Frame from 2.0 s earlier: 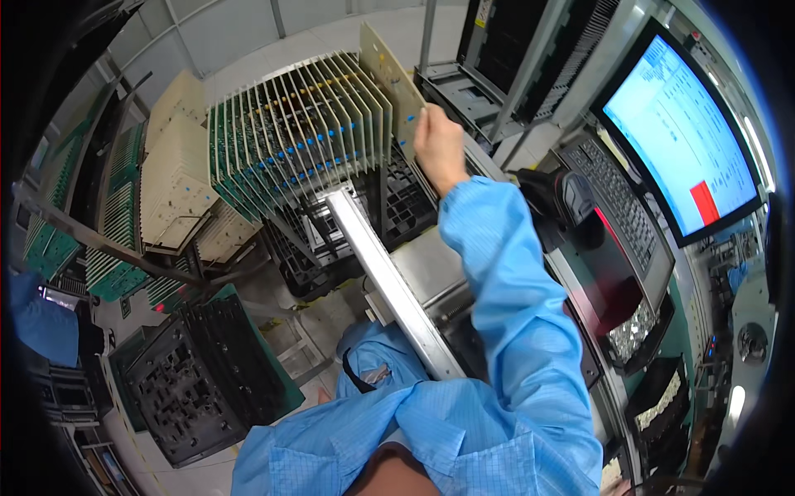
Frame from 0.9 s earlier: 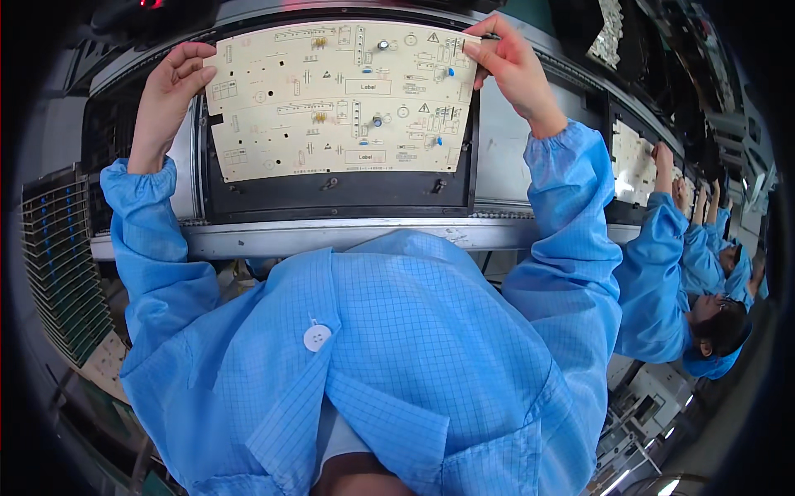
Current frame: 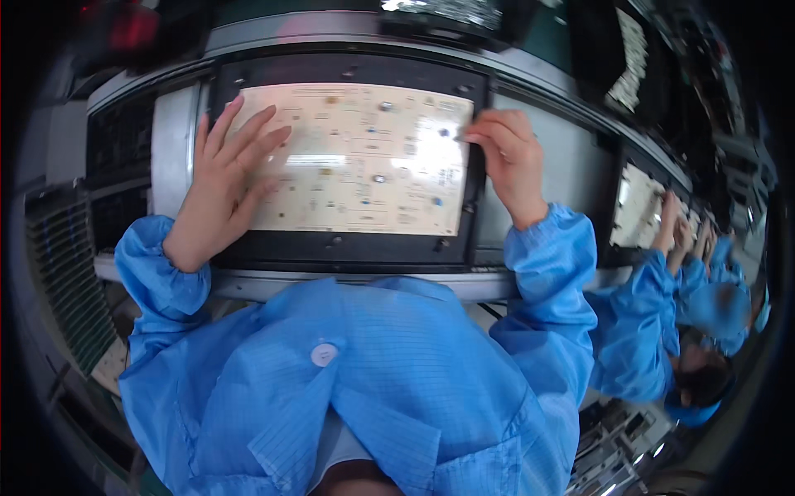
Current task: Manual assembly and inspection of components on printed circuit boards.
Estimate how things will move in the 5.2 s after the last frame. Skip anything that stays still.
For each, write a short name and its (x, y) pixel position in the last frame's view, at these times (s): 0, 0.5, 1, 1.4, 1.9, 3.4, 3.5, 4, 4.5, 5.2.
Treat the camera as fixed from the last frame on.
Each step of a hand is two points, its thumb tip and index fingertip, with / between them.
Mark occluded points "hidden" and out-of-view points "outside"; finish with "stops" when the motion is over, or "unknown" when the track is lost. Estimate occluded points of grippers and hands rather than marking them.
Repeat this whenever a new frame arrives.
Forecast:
cream printed circuit board: (352, 159) (352, 159) (352, 159) (352, 159) (352, 159) (352, 159) (352, 159) (341, 149) (314, 159) (314, 159)
black board carrier pallet: (352, 161) (352, 161) (352, 161) (352, 161) (352, 161) (352, 161) (352, 161) (331, 148) (314, 163) (314, 163)
bunch of small silver metal terminals: hidden hidden hidden hidden hidden hidden hidden outside (407, 80) (315, 212)
left hand: (262, 176)/(278, 130) (253, 84)/(252, 72) (231, 133)/(236, 114) (206, 146)/(213, 125) (228, 192)/(234, 183) (249, 198)/(253, 179) (268, 155)/(278, 125) outside (404, 59)/(407, 52) (310, 161)/(318, 152)
right hand: (475, 137)/(473, 130) (461, 95)/(476, 93) (381, 73)/(389, 61) (400, 125)/(406, 104) (455, 226)/(465, 235) (351, 219)/(348, 195) (395, 204)/(408, 176) (397, 188)/(427, 177) (472, 189)/(460, 178) (342, 205)/(338, 195)

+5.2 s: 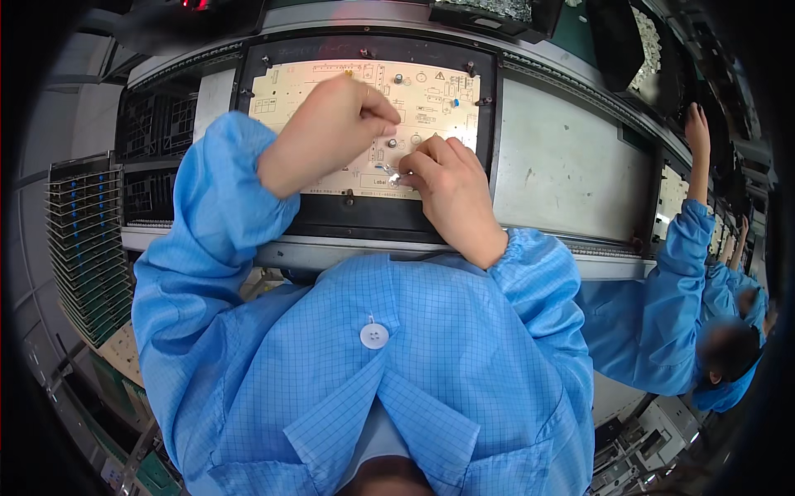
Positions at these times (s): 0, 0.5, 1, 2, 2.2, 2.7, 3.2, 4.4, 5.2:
bunch of small silver metal terminals: (394, 175) (418, 175) (418, 175) (418, 175) (418, 175) (418, 175) (418, 175) (418, 175) hidden
left hand: (386, 129)/(393, 122) (443, 69)/(438, 68) (444, 72)/(428, 76) (472, 81)/(453, 84) (456, 90)/(443, 84) (424, 171)/(420, 160) (455, 76)/(452, 78) (480, 76)/(464, 70) (414, 167)/(422, 160)
right hand: (413, 177)/(411, 165) (427, 186)/(427, 182) (442, 186)/(448, 183) (503, 86)/(502, 81) (488, 80)/(497, 65) (496, 76)/(510, 61) (450, 182)/(449, 174) (514, 88)/(522, 78) (488, 125)/(488, 116)

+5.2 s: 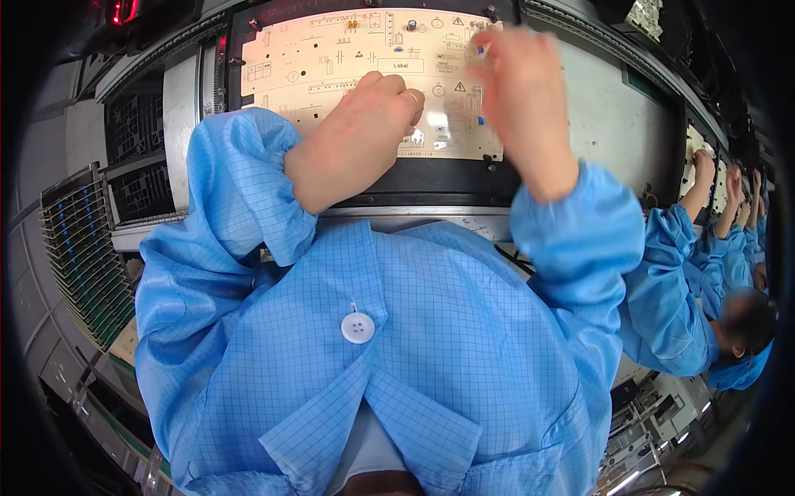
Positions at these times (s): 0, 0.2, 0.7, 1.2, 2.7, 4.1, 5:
left hand: (401, 122)/(409, 114) (412, 98)/(425, 86) (468, 78)/(459, 77) (466, 79)/(455, 87) (515, 81)/(486, 72) (506, 82)/(486, 87) (526, 84)/(504, 79)
right hand: (484, 68)/(483, 57) (445, 149)/(441, 139) (504, 92)/(503, 83) (503, 85)/(503, 70) (532, 91)/(536, 81) (597, 165)/(599, 155) (604, 178)/(608, 169)

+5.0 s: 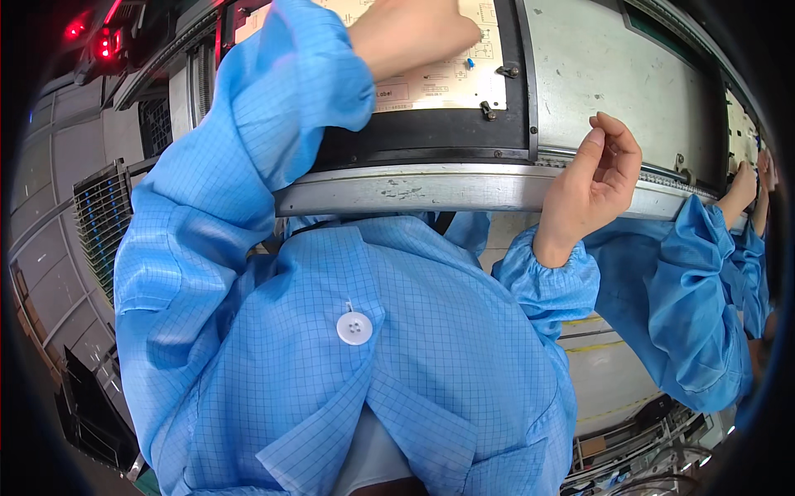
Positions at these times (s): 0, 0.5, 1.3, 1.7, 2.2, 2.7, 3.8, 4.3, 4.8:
cream printed circuit board: (373, 43) (377, 47) (416, 56) (420, 64) (379, 53) (372, 54) hidden hidden hidden
black board carrier pallet: (376, 55) (381, 54) (419, 65) (421, 72) (380, 61) (366, 62) hidden hidden hidden
black board carrier pallet: hidden hidden hidden hidden hidden hidden (186, 332) (234, 331) (191, 329)
left hand: (457, 22)/(438, 26) (230, 113)/(229, 122) (226, 130)/(230, 101) (204, 153)/(199, 118) (242, 185)/(263, 132) (239, 189)/(261, 133) (191, 331)/(173, 338) (260, 396)/(282, 392) (222, 402)/(225, 391)
right hand: (598, 130)/(601, 115) (422, 147)/(407, 144) (523, 45)/(541, 50) (518, 42)/(545, 55) (526, 37)/(536, 41) (528, 37)/(541, 37) (180, 203)/(176, 205) (217, 291)/(200, 282) (178, 280)/(155, 261)

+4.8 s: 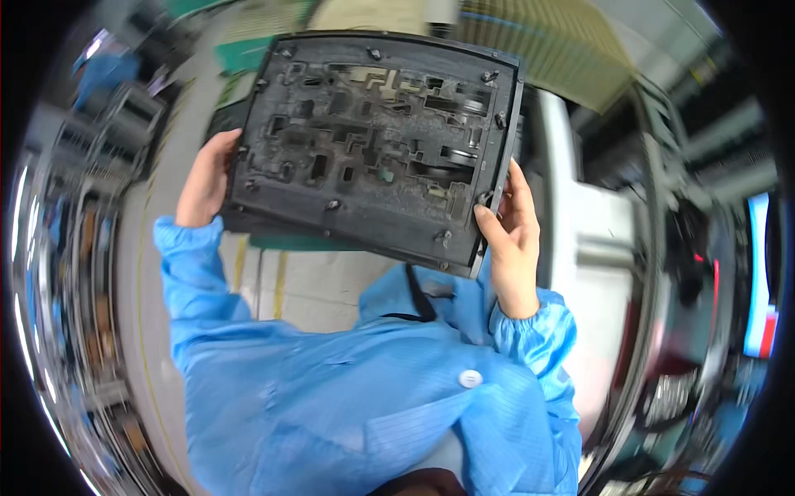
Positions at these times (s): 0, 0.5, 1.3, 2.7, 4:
black board carrier pallet: (373, 143) (576, 341) (583, 325) (553, 328) (553, 328)
cream printed circuit board: hidden hidden hidden (653, 365) (615, 371)
left hand: (230, 133)/(246, 138) (588, 242)/(577, 237) (455, 13)/outside (673, 247)/(690, 242) (586, 327)/(620, 335)
right hand: (479, 212)/(506, 160) (529, 440)/(557, 437) (551, 427)/(568, 425) (614, 425)/(641, 419) (608, 415)/(610, 417)

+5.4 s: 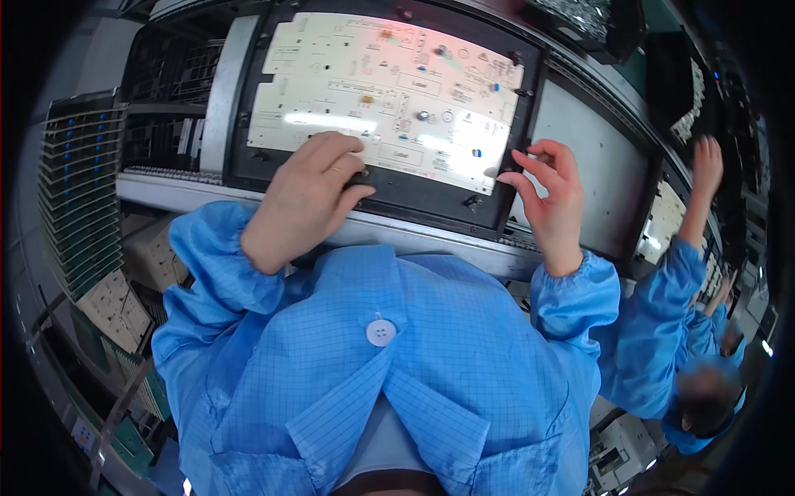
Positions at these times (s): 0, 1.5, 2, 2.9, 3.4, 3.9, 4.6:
left hand: (359, 188)/(359, 168) (275, 133)/(275, 119) (281, 74)/(286, 52) (253, 22)/outside (243, 21)/outside (242, 83)/(267, 28) (310, 96)/(332, 79)
right hand: (506, 178)/(520, 153) (465, 188)/(458, 152) (461, 185)/(452, 154) outside (461, 37)/(453, 27) outside (497, 86)/(496, 83)

